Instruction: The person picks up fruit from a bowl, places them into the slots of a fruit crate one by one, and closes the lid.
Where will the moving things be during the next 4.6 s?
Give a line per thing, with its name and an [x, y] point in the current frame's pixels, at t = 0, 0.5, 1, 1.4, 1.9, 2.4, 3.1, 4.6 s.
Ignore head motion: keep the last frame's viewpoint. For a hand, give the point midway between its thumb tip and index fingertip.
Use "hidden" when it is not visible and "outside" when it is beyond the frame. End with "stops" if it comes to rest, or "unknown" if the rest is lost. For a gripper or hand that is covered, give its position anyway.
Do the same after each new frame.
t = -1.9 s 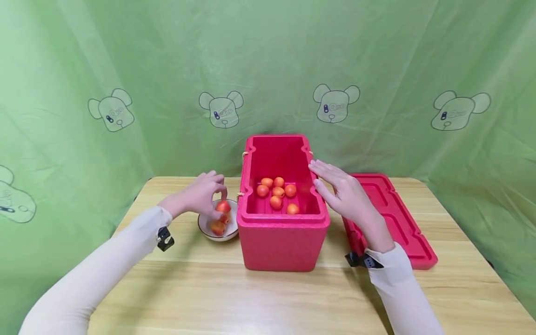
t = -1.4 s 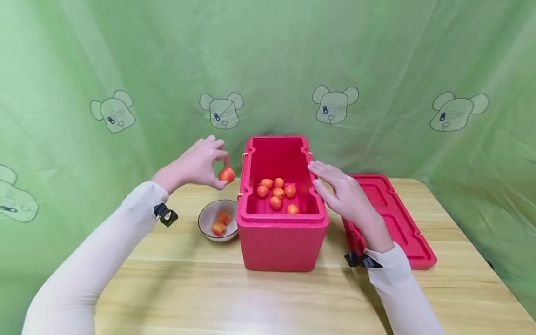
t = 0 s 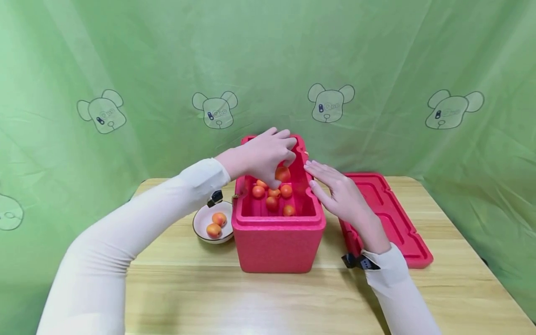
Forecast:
left hand: [294, 176] [297, 179] [291, 177] [265, 166] [235, 183] [231, 215] [230, 226] [227, 224]

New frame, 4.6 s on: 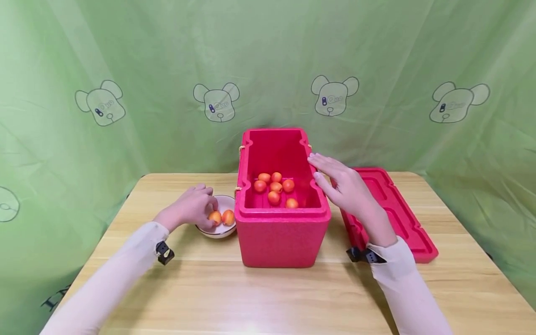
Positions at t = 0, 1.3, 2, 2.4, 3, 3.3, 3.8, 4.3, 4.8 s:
yellow-orange apricot: [214, 219] [215, 175] [261, 147] [275, 150] [277, 158] [277, 191] hidden hidden hidden
left hand: [229, 219] [228, 176] [272, 147] [287, 151] [289, 160] [289, 161] [283, 156] [257, 147] [239, 175]

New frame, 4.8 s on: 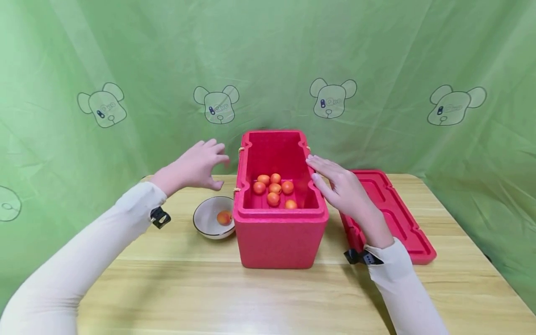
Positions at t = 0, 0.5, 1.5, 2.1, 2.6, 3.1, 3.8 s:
orange apricot: [224, 218] [224, 218] [224, 217] [220, 216] [215, 208] [213, 185] hidden
left hand: [239, 176] [233, 200] [239, 216] [235, 217] [229, 209] [227, 187] unknown

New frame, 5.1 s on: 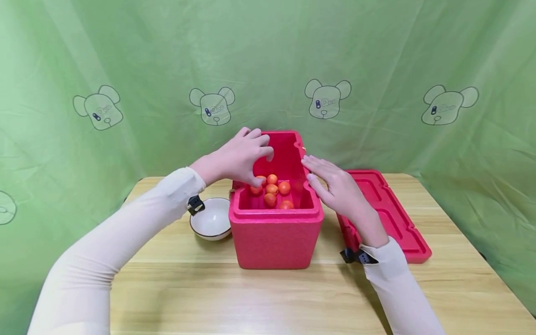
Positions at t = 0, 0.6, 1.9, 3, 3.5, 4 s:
red foam crate lid: [382, 215] [382, 215] [382, 215] [377, 209] [388, 167] hidden
left hand: [278, 170] [278, 166] [387, 189] [363, 206] [367, 176] unknown
right hand: [317, 171] [317, 170] [424, 170] [417, 202] [438, 164] unknown

